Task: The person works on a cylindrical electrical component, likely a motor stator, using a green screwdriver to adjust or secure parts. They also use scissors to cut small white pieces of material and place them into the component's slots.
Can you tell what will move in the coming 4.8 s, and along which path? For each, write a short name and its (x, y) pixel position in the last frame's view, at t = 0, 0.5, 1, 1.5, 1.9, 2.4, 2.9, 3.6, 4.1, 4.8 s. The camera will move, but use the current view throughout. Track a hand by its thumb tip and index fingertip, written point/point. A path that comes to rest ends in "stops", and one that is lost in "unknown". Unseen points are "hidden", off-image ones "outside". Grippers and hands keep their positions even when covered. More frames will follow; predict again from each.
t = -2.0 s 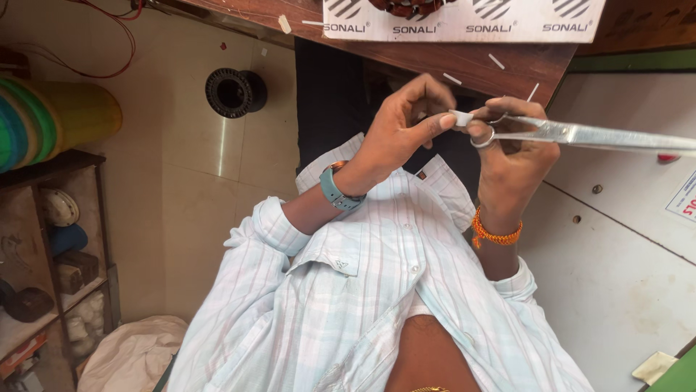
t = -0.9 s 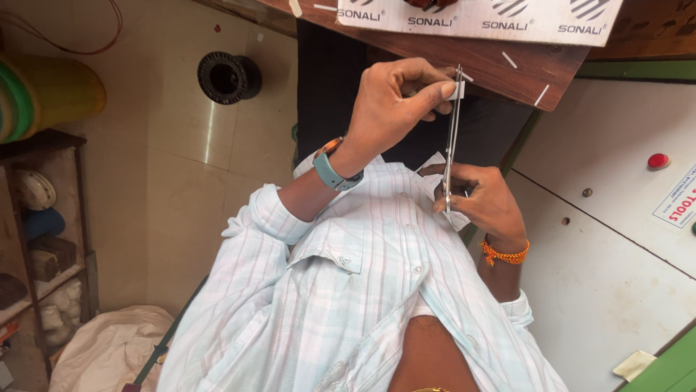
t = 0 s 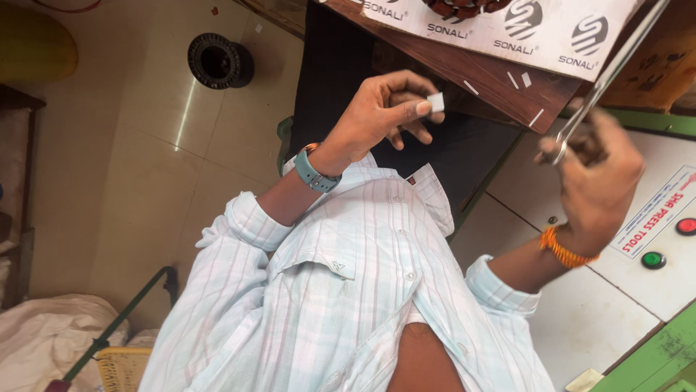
steel scissors: (598, 87) (577, 63) stops
small white insulation piece: (436, 102) (437, 117) (431, 119) (439, 136) (448, 145) (455, 135) (464, 125) (478, 110) (454, 116) (438, 133)
left hand: (428, 104)/(434, 95) (426, 119)/(428, 117) (424, 124)/(425, 122) (436, 128)/(438, 126) (445, 144)/(443, 144) (450, 135)/(447, 137) (464, 131)/(462, 127) (471, 124)/(472, 107) (443, 126)/(444, 113) (435, 136)/(437, 128)
right hand: (540, 139)/(574, 105) (496, 89)/(500, 64) (431, 127)/(438, 120) (443, 135)/(457, 132) (449, 152)/(463, 148) (458, 142)/(464, 131) (478, 120)/(476, 111) (491, 120)/(484, 107) (457, 117)/(465, 105) (441, 133)/(453, 129)

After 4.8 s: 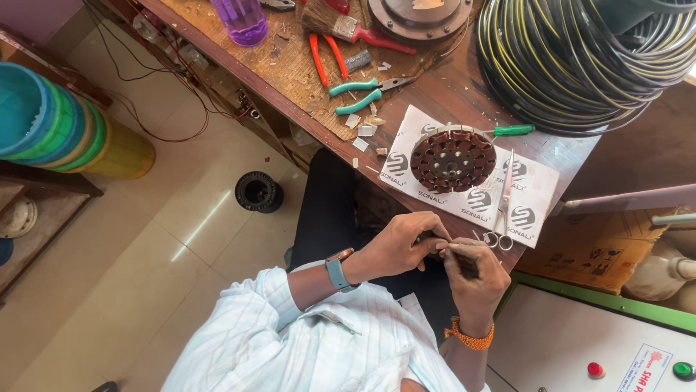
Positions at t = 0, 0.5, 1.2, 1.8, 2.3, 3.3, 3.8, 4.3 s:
small white insulation piece: (444, 246) (447, 242) (451, 236) (485, 244) (494, 266) (470, 260) (473, 267) (457, 261)
left hand: (442, 246)/(444, 241) (438, 235)/(438, 230) (454, 231)/(456, 220) (443, 330)/(463, 337) (430, 338)/(460, 349) unknown
right hand: (445, 249)/(455, 247) (449, 238)/(449, 233) (453, 238)/(459, 233) (486, 245)/(494, 244) (500, 276)/(507, 272) (477, 262)/(480, 260) (480, 266)/(476, 265) (461, 265)/(463, 266)

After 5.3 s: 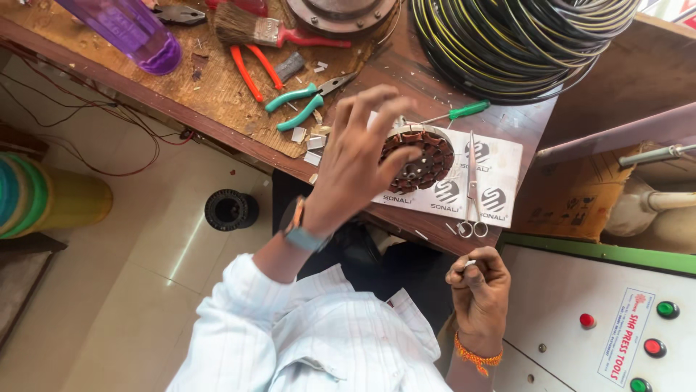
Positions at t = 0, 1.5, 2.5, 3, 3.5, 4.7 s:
small white insulation piece: (470, 264) (453, 194) (430, 184) (418, 189) (453, 187) (427, 178)
copper-wound motor stator: (416, 158) (416, 177) (412, 177) (419, 177) (414, 177) (413, 171)
left hand: (416, 156)/(409, 110) (422, 192)/(431, 152) (422, 190)/(431, 164) (421, 187)/(433, 164) (414, 189)/(426, 160) (421, 186)/(432, 157)
right hand: (473, 268)/(471, 257) (453, 196)/(465, 193) (435, 186)/(441, 182) (428, 190)/(432, 187) (454, 185)/(465, 184) (434, 180)/(438, 176)

